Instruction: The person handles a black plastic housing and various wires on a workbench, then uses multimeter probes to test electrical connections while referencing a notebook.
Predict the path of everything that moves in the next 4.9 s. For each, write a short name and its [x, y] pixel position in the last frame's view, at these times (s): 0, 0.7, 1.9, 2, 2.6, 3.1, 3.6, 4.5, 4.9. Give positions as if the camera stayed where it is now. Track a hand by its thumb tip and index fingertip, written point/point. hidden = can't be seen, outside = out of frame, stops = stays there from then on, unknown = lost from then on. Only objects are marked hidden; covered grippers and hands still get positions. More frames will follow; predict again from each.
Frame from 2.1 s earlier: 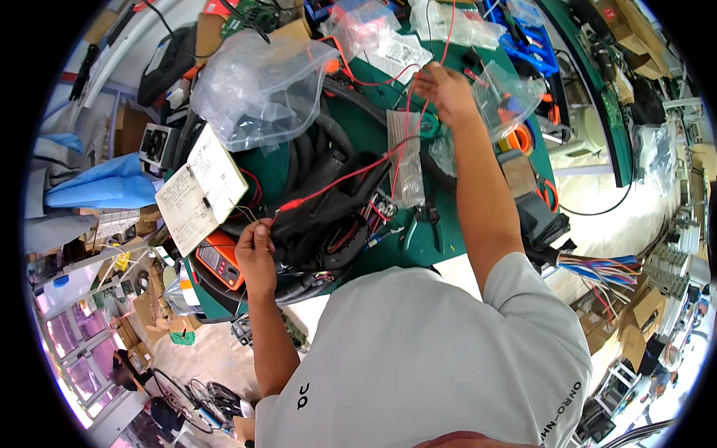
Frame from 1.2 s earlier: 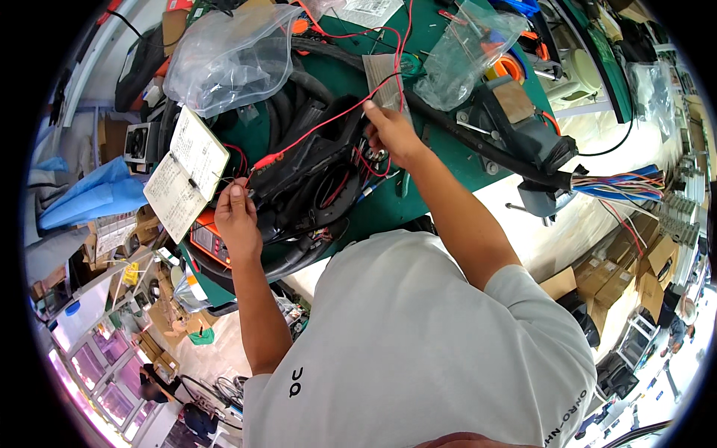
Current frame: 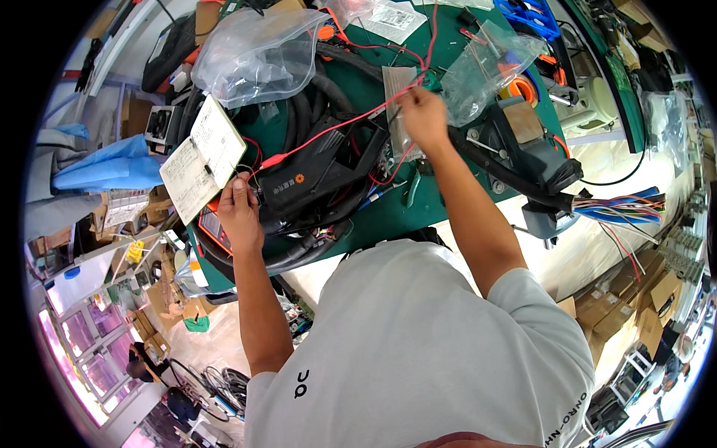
red test lead with alligator clip: [364, 114] [366, 88] [357, 89] stops
black test lead with alligator clip: [398, 112] [414, 101] [443, 88] [450, 88] [459, 85] [429, 105] [427, 64] [426, 60] [410, 58]
right hand: [402, 93]/[401, 100] [448, 52]/[429, 65] [449, 108]/[450, 118] [458, 105]/[458, 118] [472, 109]/[460, 117] [446, 121]/[452, 122] [436, 53]/[445, 56] [434, 47]/[446, 53] [423, 41]/[430, 36]

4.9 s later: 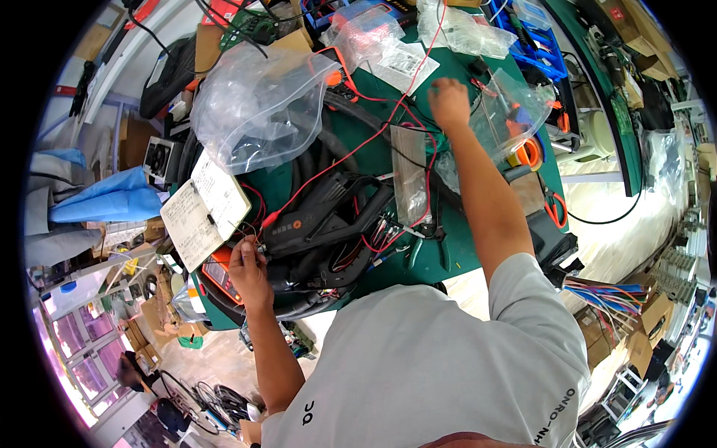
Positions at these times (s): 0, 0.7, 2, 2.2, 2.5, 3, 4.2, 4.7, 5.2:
black test lead with alligator clip: [417, 110] [461, 134] [459, 59] outside outside outside [353, 243] [350, 241] [340, 240]
left hand: [246, 243]/[253, 237] [252, 233]/[254, 226] [248, 235]/[252, 235] [248, 235]/[251, 234] [246, 243]/[250, 242] [246, 241]/[249, 241] [266, 235]/[266, 233] stops
right hand: [431, 92]/[439, 86] [475, 92]/[475, 96] outside outside outside outside [328, 241]/[330, 229] [335, 242]/[334, 227] [335, 238]/[335, 222]

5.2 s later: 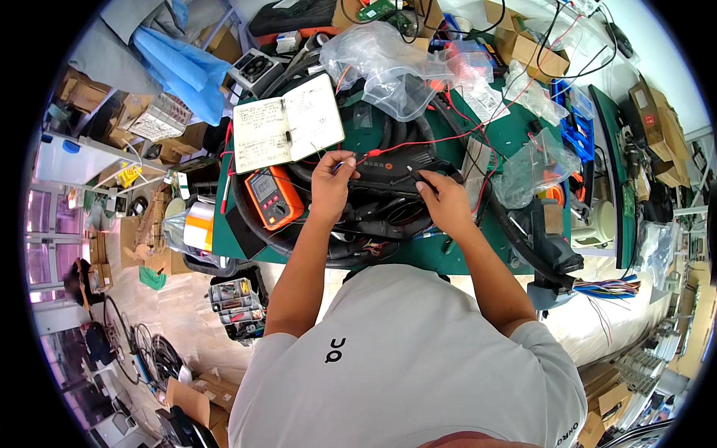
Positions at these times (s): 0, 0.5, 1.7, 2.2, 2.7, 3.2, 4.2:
black test lead with alligator clip: [428, 186] [422, 172] [474, 162] [486, 175] [483, 177] [467, 171] [467, 171]
bunch of thin coloured wires: [339, 162] [340, 161] [329, 171] [333, 177] [335, 180] [340, 188] [338, 187]
left hand: [353, 159]/[353, 155] [354, 158]/[353, 155] [307, 176]/[320, 171] [332, 190]/[336, 179] [327, 200]/[332, 187] [326, 214]/[332, 205] [333, 207]/[338, 200]
right hand: [421, 185]/[422, 174] [415, 171]/[419, 162] [466, 175]/[469, 179] [486, 185]/[490, 189] [481, 189]/[488, 186] [344, 371]/[328, 362] [353, 201]/[343, 190]

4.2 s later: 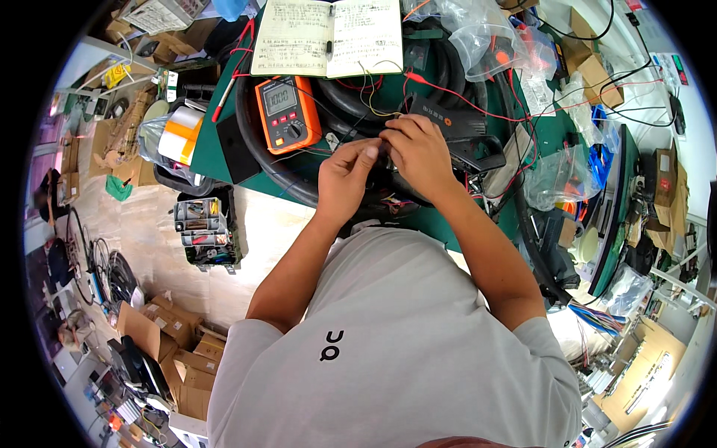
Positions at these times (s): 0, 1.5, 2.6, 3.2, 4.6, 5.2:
bunch of thin coloured wires: [381, 127] [397, 112] [401, 112] [393, 121] stops
left hand: [371, 149]/[376, 141] [394, 111]/[393, 104] [408, 106]/[408, 109] [384, 125]/[389, 125] [374, 107]/[377, 110] [370, 113]/[369, 113]
right hand: [392, 148]/[385, 131] [414, 152]/[411, 136] stops

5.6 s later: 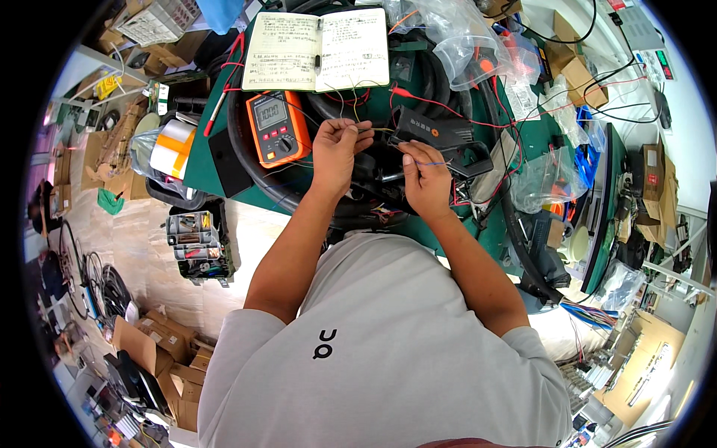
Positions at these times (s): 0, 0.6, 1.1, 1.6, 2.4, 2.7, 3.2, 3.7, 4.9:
black test lead with alligator clip: [504, 166] [504, 166] [504, 166] [504, 166] [504, 166] [505, 182] [493, 189] [494, 192] [516, 183]
bunch of thin coloured wires: [378, 132] [374, 131] [373, 130] [374, 133] [396, 143] [390, 136] [389, 130] [387, 129] hidden
left hand: [354, 124]/[351, 123] [350, 124]/[349, 123] [348, 124]/[347, 123] [347, 125]/[345, 123] [406, 162]/[405, 156] [392, 158]/[391, 154] [390, 151]/[385, 150] [386, 150]/[381, 152] unknown
right hand: [407, 156]/[403, 147] [412, 154]/[408, 146] [424, 148]/[416, 143] [424, 151]/[413, 145] [409, 177]/[411, 167] [483, 198]/[479, 194] [481, 211]/[484, 211] [463, 215]/[468, 212] [514, 195]/[515, 196]

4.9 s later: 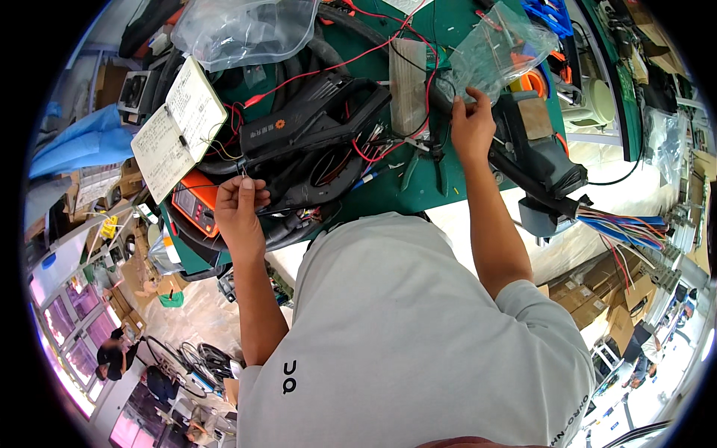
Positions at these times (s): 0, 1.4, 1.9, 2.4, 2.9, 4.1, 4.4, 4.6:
red test lead with alligator clip: [350, 62] [350, 62] [350, 62] [350, 62] [364, 36] [369, 27] [375, 59] [375, 59]
black test lead with alligator clip: [446, 85] [430, 94] [433, 104] [426, 93] [407, 47] [431, 26] [418, 82] [429, 91]
right hand: [454, 100]/[458, 99] [433, 130]/[434, 119] [456, 157]/[462, 133] [436, 92]/[435, 72] [419, 29]/[413, 26] [447, 9]/[445, 3] [422, 84]/[434, 84] [416, 111]/[427, 111]

